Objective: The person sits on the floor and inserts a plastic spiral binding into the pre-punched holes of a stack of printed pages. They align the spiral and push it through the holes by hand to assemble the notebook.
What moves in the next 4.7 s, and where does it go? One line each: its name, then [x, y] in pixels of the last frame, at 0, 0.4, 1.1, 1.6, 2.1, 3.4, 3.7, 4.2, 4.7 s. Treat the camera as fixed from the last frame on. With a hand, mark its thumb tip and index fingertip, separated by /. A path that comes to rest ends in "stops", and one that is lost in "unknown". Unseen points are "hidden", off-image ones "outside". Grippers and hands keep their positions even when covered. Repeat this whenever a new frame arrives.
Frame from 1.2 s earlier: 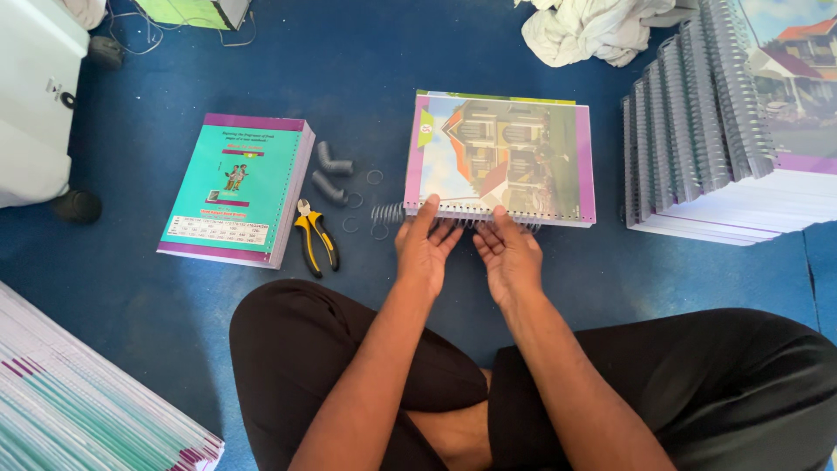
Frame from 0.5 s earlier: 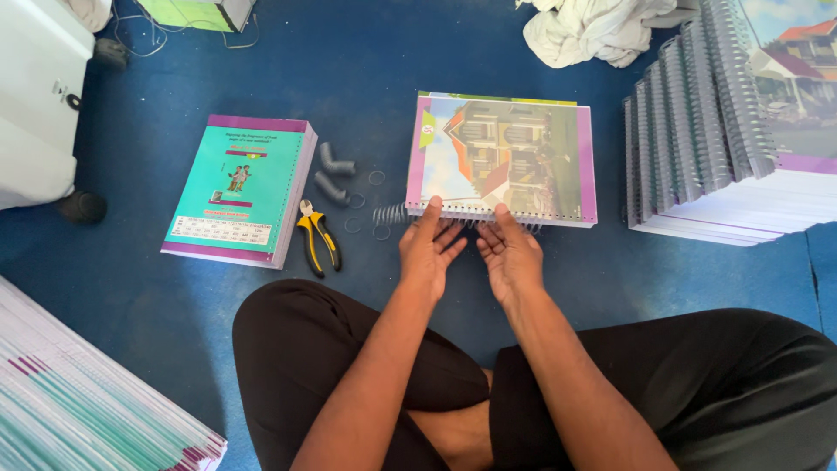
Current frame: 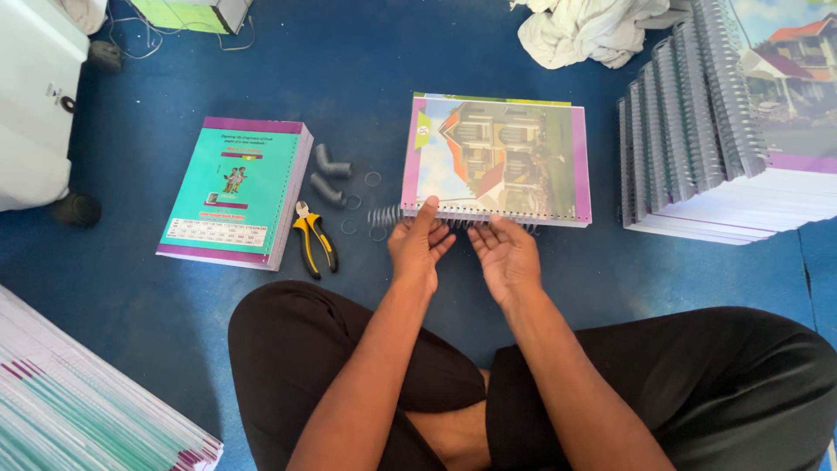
right hand: [496, 213]/[494, 210] [498, 203]/[490, 218] [495, 209]/[493, 215] [505, 210]/[496, 211] [511, 201]/[496, 219] [545, 211]/[519, 212] [549, 205]/[519, 217] [549, 207]/[523, 215] [512, 213]/[503, 209]

